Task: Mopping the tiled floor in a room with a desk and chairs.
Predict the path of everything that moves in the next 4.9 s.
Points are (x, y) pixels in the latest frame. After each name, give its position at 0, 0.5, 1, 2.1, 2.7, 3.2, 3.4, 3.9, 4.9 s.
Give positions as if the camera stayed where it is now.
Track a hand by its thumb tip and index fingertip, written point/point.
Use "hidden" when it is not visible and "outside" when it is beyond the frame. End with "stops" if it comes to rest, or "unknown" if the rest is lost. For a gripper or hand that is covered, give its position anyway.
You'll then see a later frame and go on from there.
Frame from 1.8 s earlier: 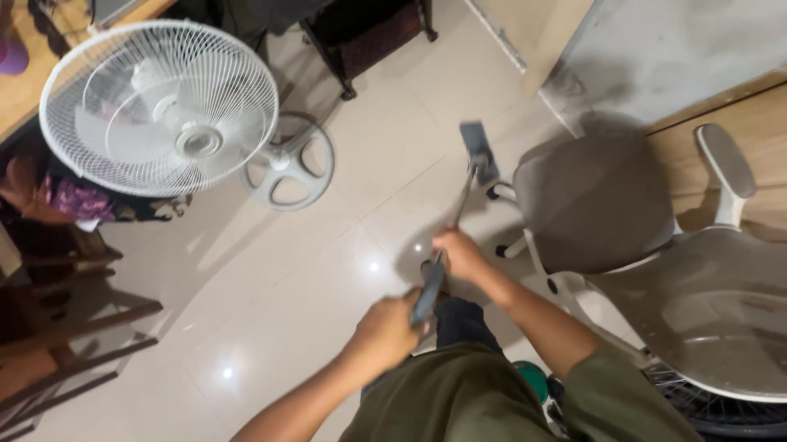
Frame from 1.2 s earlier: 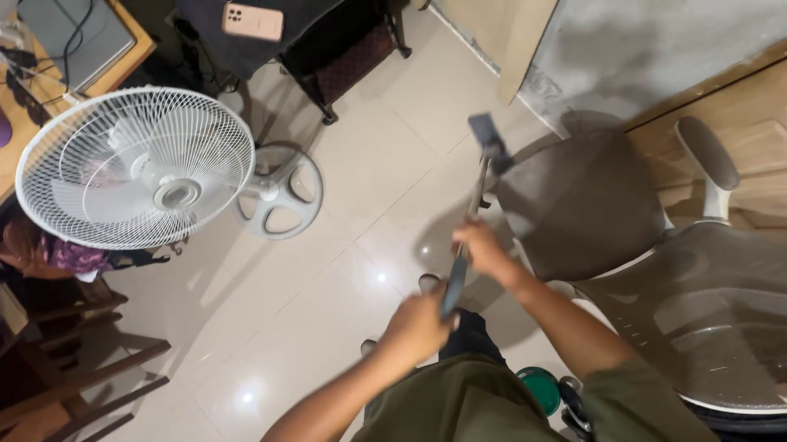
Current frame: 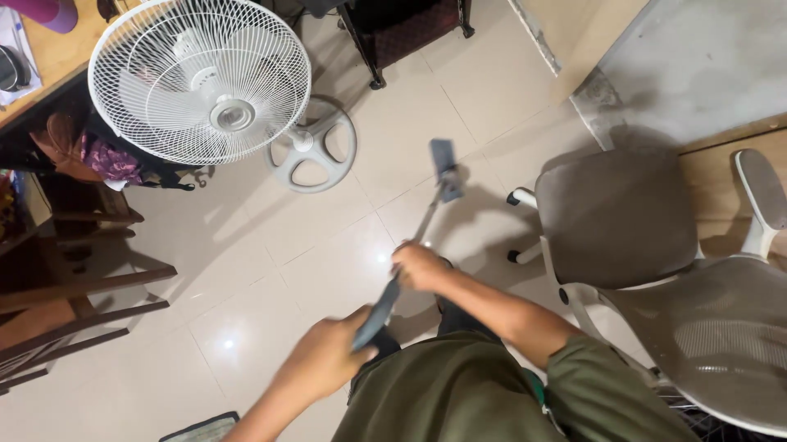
flat mop with gray handle: (425, 223) (377, 257) (278, 357) (274, 372) (327, 347) (244, 385) (210, 419) (362, 360) (273, 415)
left hand: (374, 354)/(379, 306) (299, 371)/(310, 337) outside outside outside outside outside outside outside
right hand: (407, 274)/(397, 272) (353, 285)/(359, 282) (264, 397)/(267, 391) (280, 378)/(286, 378) (334, 361)/(338, 361) (246, 402)/(252, 400) (221, 437)/(234, 434) (360, 372)/(355, 370) (276, 439)/(273, 438)

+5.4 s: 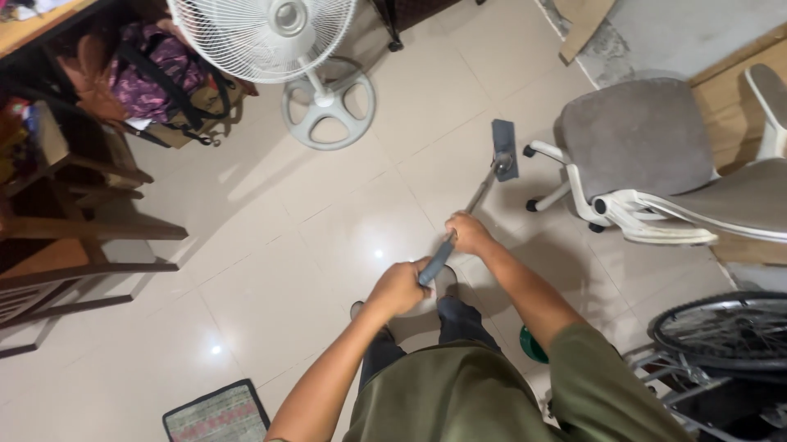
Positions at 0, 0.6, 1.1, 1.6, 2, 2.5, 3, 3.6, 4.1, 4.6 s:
flat mop with gray handle: (475, 201) (429, 258) (432, 257) (469, 217) (485, 250) (487, 240) (491, 224) (506, 198) (521, 172) (520, 171)
left hand: (430, 295)/(433, 259) (380, 374)/(370, 326) (381, 357)/(366, 336) (427, 308)/(419, 295) (446, 353)/(438, 332) (458, 344)/(443, 329) (469, 327)/(455, 303) (471, 301)/(476, 270) (472, 261)/(485, 237) (467, 254)/(475, 235)
right hand: (448, 237)/(449, 234) (393, 300)/(409, 299) (402, 291)/(403, 290) (439, 249)/(435, 249) (448, 284)/(455, 283) (440, 266)/(455, 274) (446, 255)/(461, 258) (467, 236)/(478, 238) (484, 204)/(489, 205) (479, 197)/(491, 202)

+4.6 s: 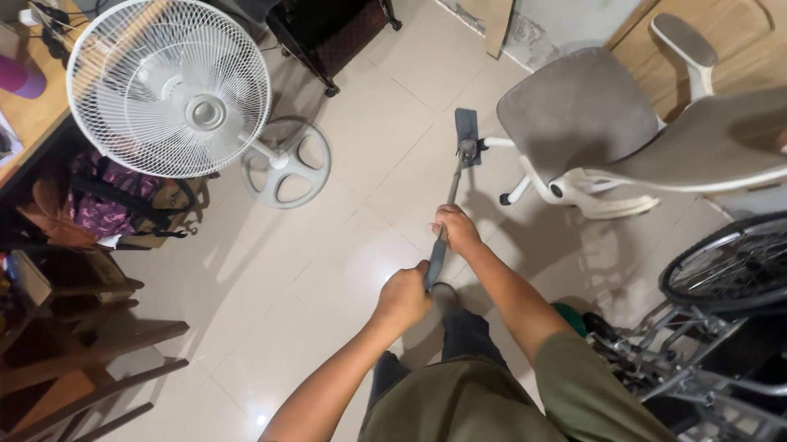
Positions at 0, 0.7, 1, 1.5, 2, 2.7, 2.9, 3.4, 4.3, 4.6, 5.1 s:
flat mop with gray handle: (453, 193) (355, 339) (437, 296) (320, 344) (419, 276) (258, 394) (262, 391) (390, 288) (214, 378) (192, 389) (151, 283)
left hand: (420, 293)/(425, 271) outside (366, 410)/(374, 379) outside (369, 394)/(377, 357) outside outside (353, 420)/(350, 379) outside outside (186, 325)/(191, 331)
right hand: (429, 224)/(442, 226) (337, 379)/(337, 378) (412, 328)/(411, 320) (300, 388)/(304, 387) (412, 309)/(409, 303) outside/(272, 430) (274, 437)/(276, 431) (396, 322)/(393, 315) (251, 400)/(245, 380) (221, 428)/(226, 409) (185, 313)/(189, 304)

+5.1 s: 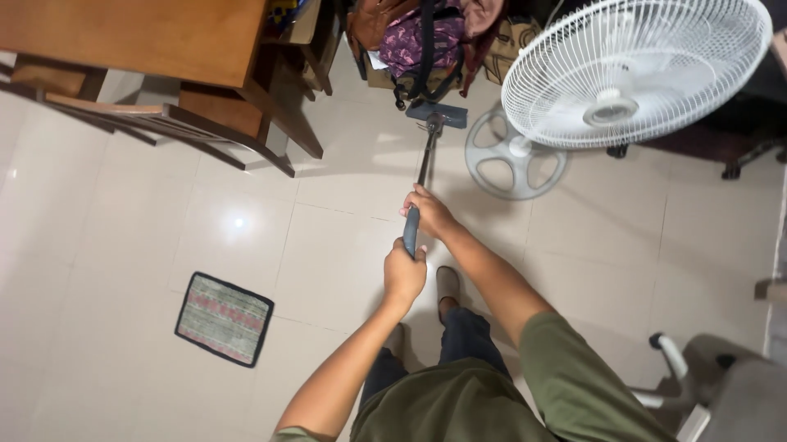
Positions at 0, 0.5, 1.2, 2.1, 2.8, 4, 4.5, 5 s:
flat mop with gray handle: (422, 176) (432, 162) (441, 146) (393, 168) (323, 149) (388, 126) (271, 150) (288, 146)
left hand: (423, 248)/(412, 248) (448, 241)/(432, 241) (458, 224)/(443, 222) (383, 247)/(373, 237) (327, 220)/(322, 218) (360, 202)/(358, 193) (176, 214)/(179, 203) (190, 210)/(193, 199)
right hand: (401, 211)/(407, 207) (413, 204)/(422, 206) (429, 187)/(434, 187) (371, 212)/(380, 210) (326, 186)/(332, 186) (383, 180)/(384, 176) (261, 189)/(274, 192) (290, 192)/(295, 192)

